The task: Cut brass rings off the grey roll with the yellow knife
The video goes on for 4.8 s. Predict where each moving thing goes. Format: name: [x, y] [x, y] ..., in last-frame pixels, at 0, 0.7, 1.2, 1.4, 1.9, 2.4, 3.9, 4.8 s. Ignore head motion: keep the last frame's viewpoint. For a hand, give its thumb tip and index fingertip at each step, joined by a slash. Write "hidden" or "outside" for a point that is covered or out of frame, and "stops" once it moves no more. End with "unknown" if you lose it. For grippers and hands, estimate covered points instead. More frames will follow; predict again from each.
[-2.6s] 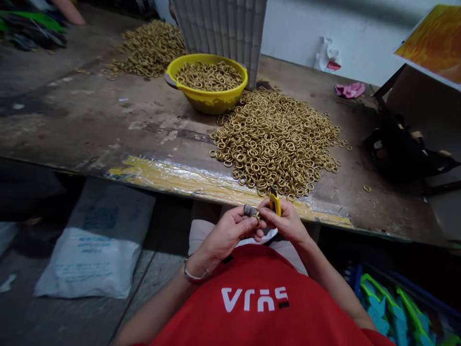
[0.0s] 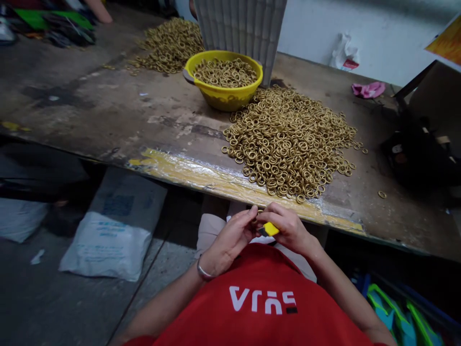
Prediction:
yellow utility knife: [270, 229] [284, 207] [280, 210] [281, 213] [272, 225] [282, 195] [271, 218] [271, 193]
left hand: [259, 207]/[260, 216] [262, 220]/[261, 223] [265, 225]/[263, 224] [260, 222]/[261, 220] [260, 225]/[258, 225] [256, 224]/[251, 223] [259, 213]/[257, 218] [248, 213]/[252, 216]
right hand: [266, 224]/[256, 221] [266, 211]/[265, 213] [265, 211]/[261, 212] [270, 212]/[265, 214] [279, 225]/[267, 219] [286, 198]/[281, 200] [277, 220]/[270, 219] [277, 197]/[274, 196]

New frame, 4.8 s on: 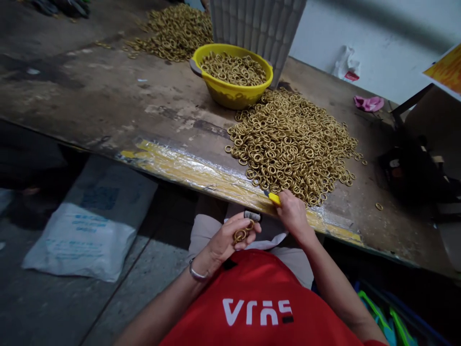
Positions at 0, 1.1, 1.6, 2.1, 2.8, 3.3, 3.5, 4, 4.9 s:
yellow utility knife: [274, 198] [272, 223] [279, 202] [273, 196] [276, 218] [279, 205] [268, 202] [253, 181] [266, 220]
brass ring: hidden [263, 212] [259, 223] hidden hidden hidden hidden hidden hidden
brass ring: hidden hidden hidden [262, 197] [265, 211] [263, 221] [259, 220] hidden hidden
left hand: [254, 220]/[255, 223] [265, 216]/[260, 222] [261, 226]/[257, 232] [253, 215]/[247, 219] [265, 217]/[261, 219] [265, 225]/[258, 231] [261, 224]/[255, 232] [259, 226]/[259, 219] [259, 217]/[257, 219]
right hand: [280, 203]/[277, 202] [278, 227]/[271, 223] [286, 206]/[281, 203] [262, 200]/[264, 204] [273, 218]/[267, 220] [286, 215]/[280, 210] [277, 205]/[270, 201] [260, 185]/[257, 186] [273, 225]/[266, 222]

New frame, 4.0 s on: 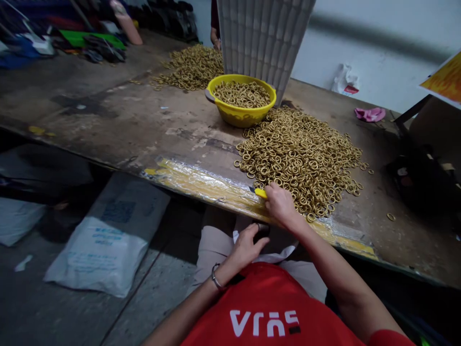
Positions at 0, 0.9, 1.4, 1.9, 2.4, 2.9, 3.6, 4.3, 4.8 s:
yellow utility knife: [261, 193] [274, 231] [268, 207] [271, 196] [279, 219] [274, 225] [267, 197] [280, 221] [275, 221]
brass ring: hidden [268, 223] [267, 235] hidden hidden hidden hidden hidden hidden
brass ring: hidden hidden hidden [256, 205] [262, 220] [265, 228] hidden hidden hidden
left hand: [268, 237]/[268, 231] [268, 228]/[266, 230] [268, 241]/[262, 247] [255, 220]/[251, 221] [264, 225]/[263, 225] [266, 238]/[263, 242] [259, 225]/[255, 230] [263, 230]/[262, 231] [265, 237]/[260, 241]
right hand: [268, 196]/[265, 197] [282, 236]/[275, 233] [276, 211]/[271, 208] [259, 200]/[265, 209] [269, 220]/[274, 230] [286, 228]/[282, 226] [269, 202]/[268, 202] [270, 222]/[275, 234] [284, 227]/[280, 225]

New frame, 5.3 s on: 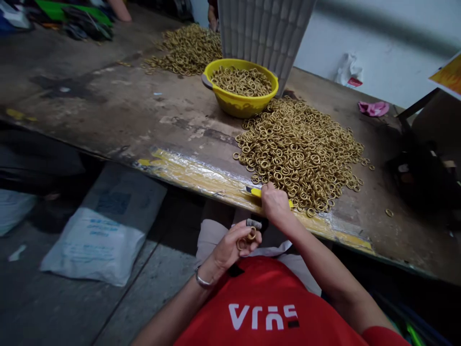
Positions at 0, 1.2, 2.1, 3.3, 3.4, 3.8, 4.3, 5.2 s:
yellow utility knife: [257, 193] [274, 233] [284, 209] [291, 217] [292, 217] [293, 204] [292, 217] [280, 222]
brass ring: hidden hidden [276, 208] [277, 248] [273, 239] hidden hidden hidden
left hand: [254, 228]/[257, 229] [267, 233]/[263, 234] [264, 231]/[262, 230] [275, 254]/[270, 260] [275, 246]/[269, 253] [266, 225]/[267, 231] [273, 223]/[274, 218] [275, 218]/[271, 219]
right hand: [268, 193]/[264, 193] [282, 234]/[275, 231] [278, 209]/[279, 215] [298, 224]/[291, 221] [301, 223]/[293, 218] [297, 208]/[294, 207] [281, 212]/[284, 220] [288, 226]/[281, 222]

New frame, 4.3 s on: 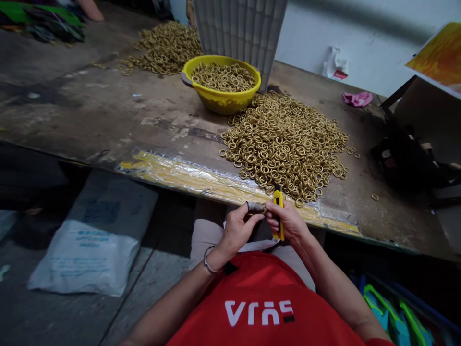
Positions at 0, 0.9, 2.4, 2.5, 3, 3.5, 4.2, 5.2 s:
yellow utility knife: [278, 207] [269, 214] [270, 197] [272, 201] [276, 200] [270, 215] [284, 193] [278, 207]
left hand: [261, 215]/[262, 210] [261, 209]/[258, 211] [255, 219]/[253, 215] [254, 218]/[252, 215] [257, 214]/[255, 213] [255, 212]/[254, 211] [251, 219]/[251, 222] [255, 223]/[256, 221]
right hand: [266, 203]/[271, 211] [277, 217]/[270, 214] [258, 200]/[254, 204] [257, 204]/[255, 207] [260, 205]/[259, 206] [275, 216]/[264, 212] [286, 198]/[282, 201] [260, 213]/[261, 211]

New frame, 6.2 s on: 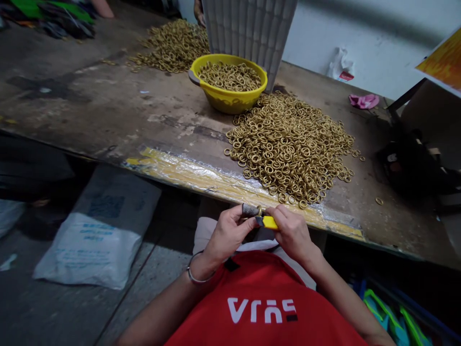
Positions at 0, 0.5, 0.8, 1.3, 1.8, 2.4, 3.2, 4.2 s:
yellow utility knife: [269, 222] [278, 204] [287, 200] [291, 194] [300, 196] [301, 200] [300, 211] [281, 212]
brass ring: [260, 210] [259, 220] [260, 229] hidden hidden hidden hidden hidden
brass ring: hidden hidden hidden hidden [283, 197] [281, 202] [279, 219] hidden
left hand: [261, 219]/[262, 215] [259, 228]/[257, 232] [259, 235]/[257, 235] [264, 221]/[263, 223] [279, 195]/[276, 196] [282, 199]/[276, 204] [281, 225]/[274, 217] [278, 217]/[276, 218]
right hand: [279, 223]/[266, 215] [290, 207]/[283, 204] [291, 203]/[286, 202] [290, 196]/[289, 200] [288, 192]/[290, 196] [288, 198]/[280, 197] [282, 212]/[279, 215] [290, 217]/[279, 212]

